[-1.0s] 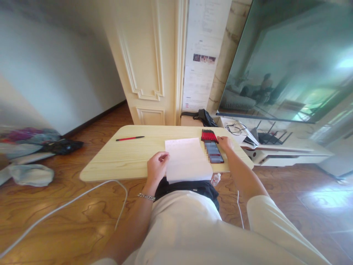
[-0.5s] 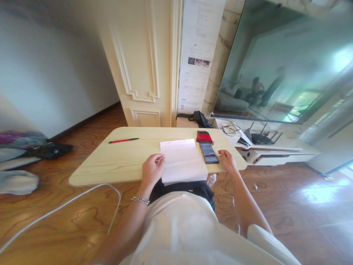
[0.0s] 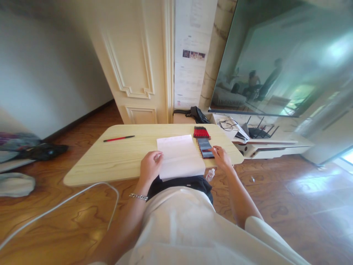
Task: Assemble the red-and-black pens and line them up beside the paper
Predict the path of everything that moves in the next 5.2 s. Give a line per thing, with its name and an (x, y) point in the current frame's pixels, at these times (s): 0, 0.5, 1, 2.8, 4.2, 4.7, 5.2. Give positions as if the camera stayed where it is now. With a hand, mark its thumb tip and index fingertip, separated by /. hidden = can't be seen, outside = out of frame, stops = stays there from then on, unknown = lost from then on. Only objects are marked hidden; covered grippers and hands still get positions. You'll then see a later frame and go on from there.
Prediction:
red-and-black pen (red barrel): (118, 138) (118, 138) (118, 138) (130, 137) (173, 157) (179, 158) (173, 154)
black pen grip tip: (130, 136) (130, 136) (130, 136) (135, 131) (175, 148) (175, 147) (173, 139)
left hand: (163, 156)/(163, 154) (159, 156)/(161, 153) (157, 156)/(161, 153) (135, 139)/(134, 138) (165, 158)/(165, 160) (165, 158)/(165, 160) (172, 151)/(175, 155)
right hand: (214, 149)/(209, 150) (212, 150)/(209, 151) (211, 150)/(208, 151) (180, 157)/(178, 156) (174, 148)/(180, 150) (173, 149)/(180, 147) (174, 141)/(172, 146)

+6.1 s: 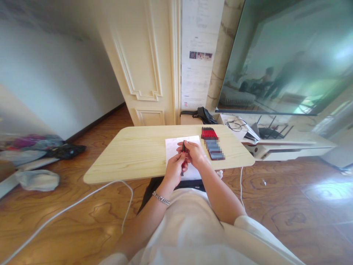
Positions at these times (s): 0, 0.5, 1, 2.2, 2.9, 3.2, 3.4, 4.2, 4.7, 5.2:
red-and-black pen (red barrel): (183, 160) (183, 163) (184, 165) (183, 165) (184, 167) stops
black pen grip tip: (184, 145) (184, 145) (184, 148) (184, 148) (185, 146) (189, 138) (184, 146) (184, 148) stops
right hand: (185, 140)/(180, 145) (186, 141)/(182, 145) (184, 143)/(183, 147) (184, 146)/(182, 148) (184, 144)/(183, 143) (186, 136)/(187, 136) (183, 147)/(185, 146) (182, 147)/(182, 150) (191, 144)/(190, 147) (186, 146)/(186, 150)

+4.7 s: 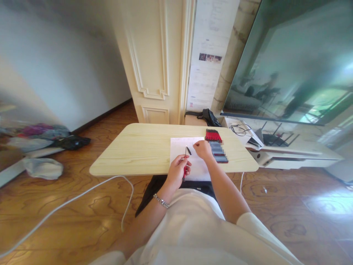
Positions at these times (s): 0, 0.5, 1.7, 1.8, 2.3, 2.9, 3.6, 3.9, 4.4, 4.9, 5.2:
red-and-black pen (red barrel): (185, 169) (185, 169) (186, 166) (186, 163) (190, 159) (188, 160) (188, 155) (196, 147) (201, 149) stops
thin pen ink refill: (186, 151) (187, 151) (188, 151) (189, 151) (193, 151) (197, 150) stops
left hand: (189, 158)/(189, 158) (190, 158)/(190, 157) (191, 153)/(189, 151) (191, 151)/(191, 150) (195, 149)/(194, 152) (190, 151)/(189, 150) (189, 147)/(187, 147) (190, 149)/(187, 144) (190, 160)/(191, 157) stops
right hand: (195, 145)/(194, 148) (191, 146)/(190, 151) (190, 148)/(188, 151) (189, 150)/(186, 153) (190, 149)/(190, 152) (199, 139)/(198, 140) (192, 152)/(192, 150) (198, 151)/(197, 149) (202, 152)/(204, 153) (203, 150)/(204, 154) (208, 149)/(206, 151)

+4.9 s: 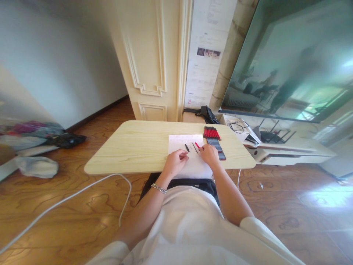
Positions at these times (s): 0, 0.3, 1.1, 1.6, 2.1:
red-and-black pen (red barrel): (198, 146) (199, 148) (199, 145) (183, 150) (176, 148)
left hand: (188, 158)/(189, 155) (188, 156)/(188, 154) (187, 154)/(187, 154) (184, 146)/(186, 146) (180, 147)/(182, 147)
right hand: (201, 148)/(202, 151) (206, 146)/(204, 149) (201, 148)/(201, 148) (187, 152)/(185, 150) (199, 148)/(197, 147)

